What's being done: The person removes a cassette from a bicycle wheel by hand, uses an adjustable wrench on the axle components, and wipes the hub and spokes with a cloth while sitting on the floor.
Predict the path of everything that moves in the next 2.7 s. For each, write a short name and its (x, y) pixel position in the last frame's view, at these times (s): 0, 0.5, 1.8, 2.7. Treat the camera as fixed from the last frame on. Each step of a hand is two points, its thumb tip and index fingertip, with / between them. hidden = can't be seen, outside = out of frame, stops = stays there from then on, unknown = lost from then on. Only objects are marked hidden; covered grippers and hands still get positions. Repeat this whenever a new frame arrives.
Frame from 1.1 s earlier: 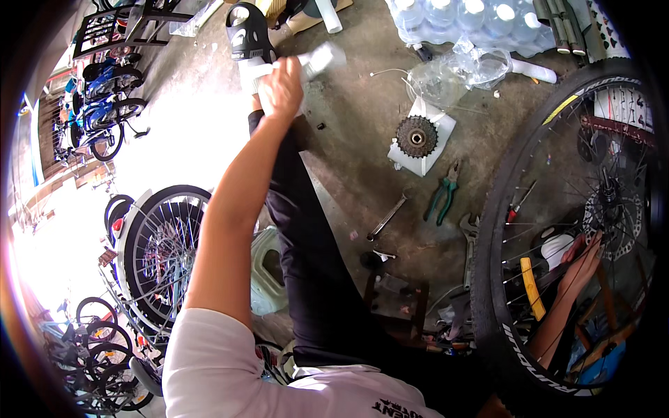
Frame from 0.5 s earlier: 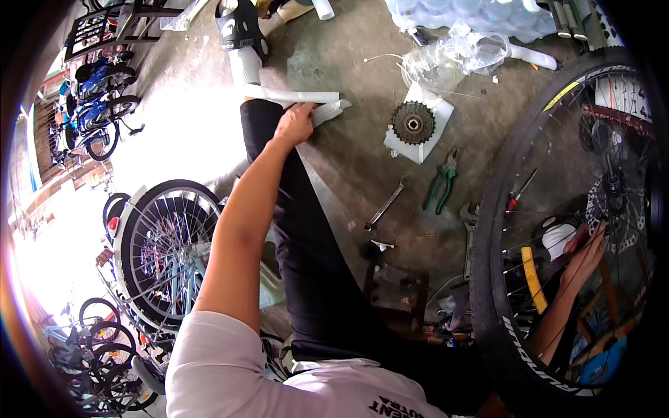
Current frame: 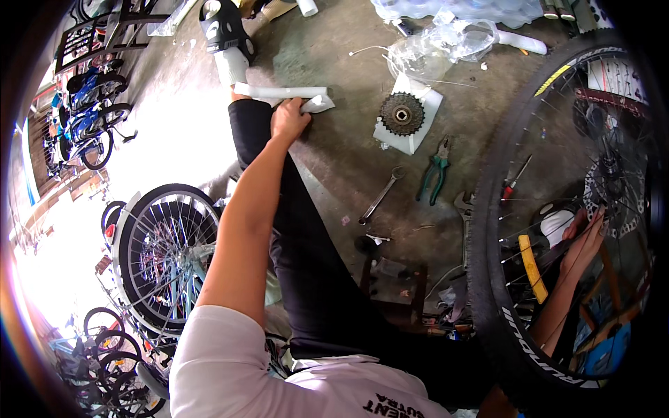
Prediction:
white foam packing wrap: (300, 98) (359, 50) (423, 36) (343, 39)
black bicycle wheel with disc brake rotor: (581, 204) (586, 210) (585, 212) (590, 188)
left hand: (306, 113)/(300, 104) (365, 55)/(364, 55) (423, 35)/(418, 42) (336, 48)/(342, 58)
right hand: (597, 215)/(592, 199) (593, 215)/(581, 203) (596, 213)/(572, 213) (577, 198)/(558, 196)

